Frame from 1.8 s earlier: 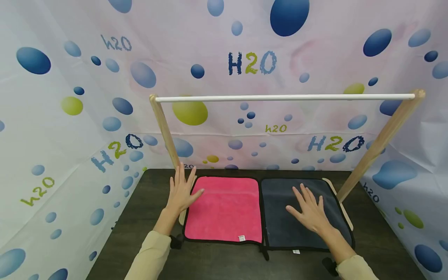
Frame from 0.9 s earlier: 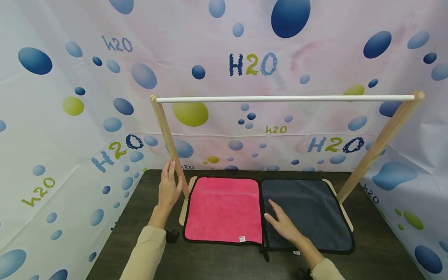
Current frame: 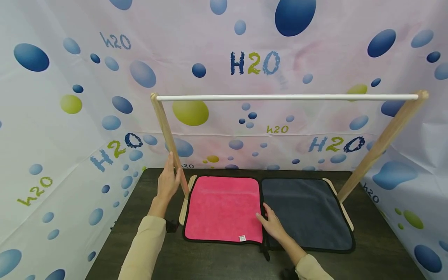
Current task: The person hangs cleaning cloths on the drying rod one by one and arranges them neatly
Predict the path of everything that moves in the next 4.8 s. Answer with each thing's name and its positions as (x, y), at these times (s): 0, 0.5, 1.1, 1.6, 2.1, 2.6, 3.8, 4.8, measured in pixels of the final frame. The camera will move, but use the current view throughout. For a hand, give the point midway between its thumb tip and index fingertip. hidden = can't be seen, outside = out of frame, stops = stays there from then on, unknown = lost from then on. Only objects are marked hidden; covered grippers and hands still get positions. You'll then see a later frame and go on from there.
pink cleaning cloth: (224, 208) (224, 208) (224, 208) (224, 209) (224, 209) (222, 209) (224, 203) (227, 180)
right hand: (259, 210) (257, 209) (257, 212) (257, 211) (255, 212) (250, 207) (235, 185) (234, 161)

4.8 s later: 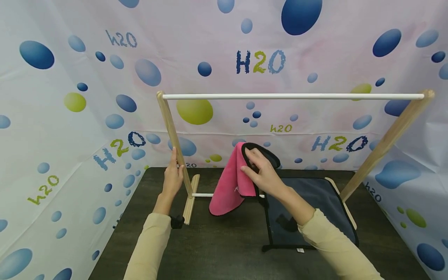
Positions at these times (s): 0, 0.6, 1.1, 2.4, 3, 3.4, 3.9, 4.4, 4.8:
pink cleaning cloth: (233, 179) (237, 160) (242, 144) (247, 117) stops
left hand: (178, 156) (178, 157) (178, 157) (177, 157) (177, 158) (182, 167) (191, 172) (217, 172) (224, 171)
right hand: (240, 159) (244, 141) (249, 116) (261, 73) stops

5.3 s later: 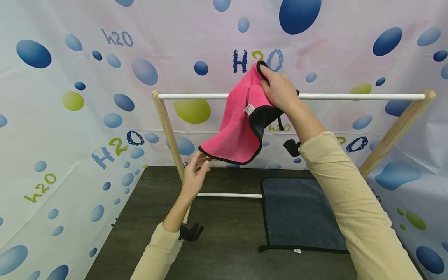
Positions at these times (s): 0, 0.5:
left hand: (207, 155) (212, 143)

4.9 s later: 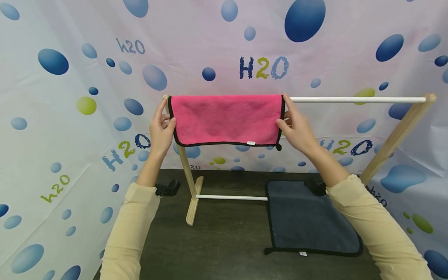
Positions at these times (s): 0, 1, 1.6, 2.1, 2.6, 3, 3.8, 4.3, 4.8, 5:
left hand: (169, 108) (175, 127) (176, 141) (178, 151) (182, 159) (183, 162) stops
right hand: (280, 105) (278, 133) (280, 149) (283, 158) (286, 170) (286, 179) (294, 197) (303, 200) (315, 203) (317, 206)

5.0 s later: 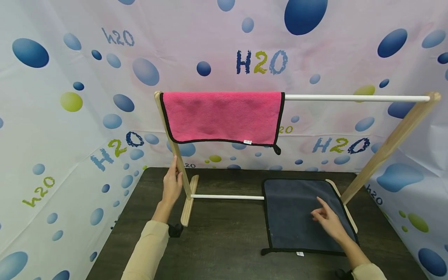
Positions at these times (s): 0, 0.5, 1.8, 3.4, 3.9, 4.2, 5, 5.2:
dark grey and yellow cleaning cloth: (306, 215) (306, 215) (306, 215) hidden (302, 214) (300, 213) (297, 207) (299, 200)
right hand: (315, 205) (321, 209) (343, 215) unknown

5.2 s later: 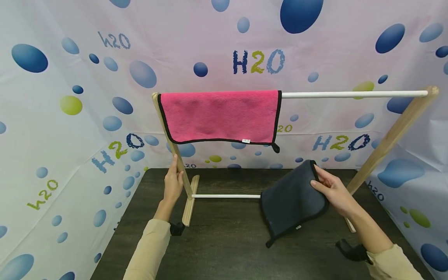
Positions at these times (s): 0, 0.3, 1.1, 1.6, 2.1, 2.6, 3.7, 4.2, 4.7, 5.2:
dark grey and yellow cleaning cloth: (296, 200) (298, 186) (315, 162) (325, 152) (331, 135) (334, 124) (348, 112) (349, 116) stops
left hand: (178, 163) (178, 163) (178, 163) (178, 163) (178, 164) (178, 163) (179, 164) (178, 164) (178, 168) (181, 177)
right hand: (310, 171) (316, 162) (333, 141) (343, 126) (351, 112) (357, 96) (387, 61) (387, 70) (385, 73) (383, 71)

